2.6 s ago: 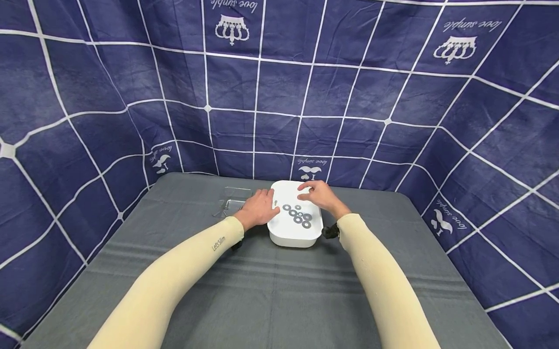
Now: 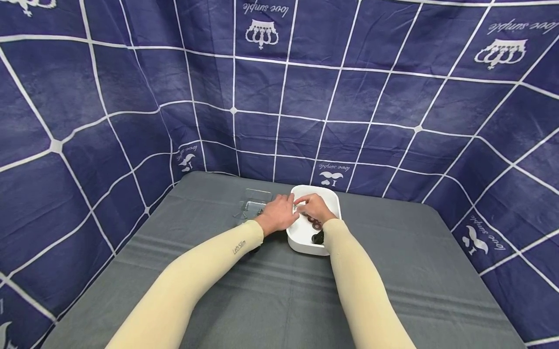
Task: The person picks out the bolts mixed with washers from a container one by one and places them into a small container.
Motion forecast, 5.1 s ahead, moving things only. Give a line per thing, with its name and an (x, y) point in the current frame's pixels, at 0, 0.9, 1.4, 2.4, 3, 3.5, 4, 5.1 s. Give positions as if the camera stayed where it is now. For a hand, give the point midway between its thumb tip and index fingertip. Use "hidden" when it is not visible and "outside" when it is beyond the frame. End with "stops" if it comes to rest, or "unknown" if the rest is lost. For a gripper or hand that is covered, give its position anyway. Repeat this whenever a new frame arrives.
small silver bolt: (294, 207) (294, 209) (296, 209) (301, 205) (301, 198) (295, 193) (283, 192) (263, 195)
left hand: (291, 204) (291, 204) (291, 204) (290, 205) (284, 200) (274, 197) (261, 197) (240, 200)
right hand: (294, 208) (294, 210) (294, 210) (301, 208) (301, 200) (294, 193) (283, 192) (261, 196)

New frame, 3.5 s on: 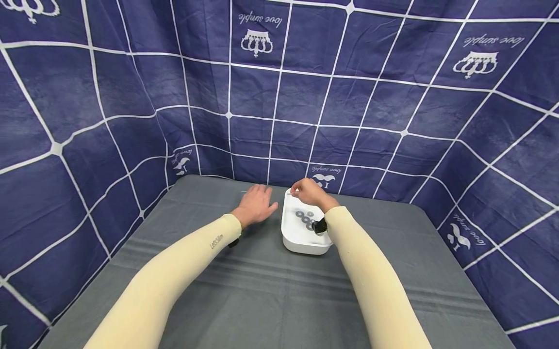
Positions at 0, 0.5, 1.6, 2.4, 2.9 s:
small silver bolt: (289, 194) (278, 193) (258, 196) (252, 201) hidden
left hand: (269, 198) (256, 198) (236, 202) stops
right hand: (289, 194) (278, 194) (257, 198) (247, 202) (247, 202)

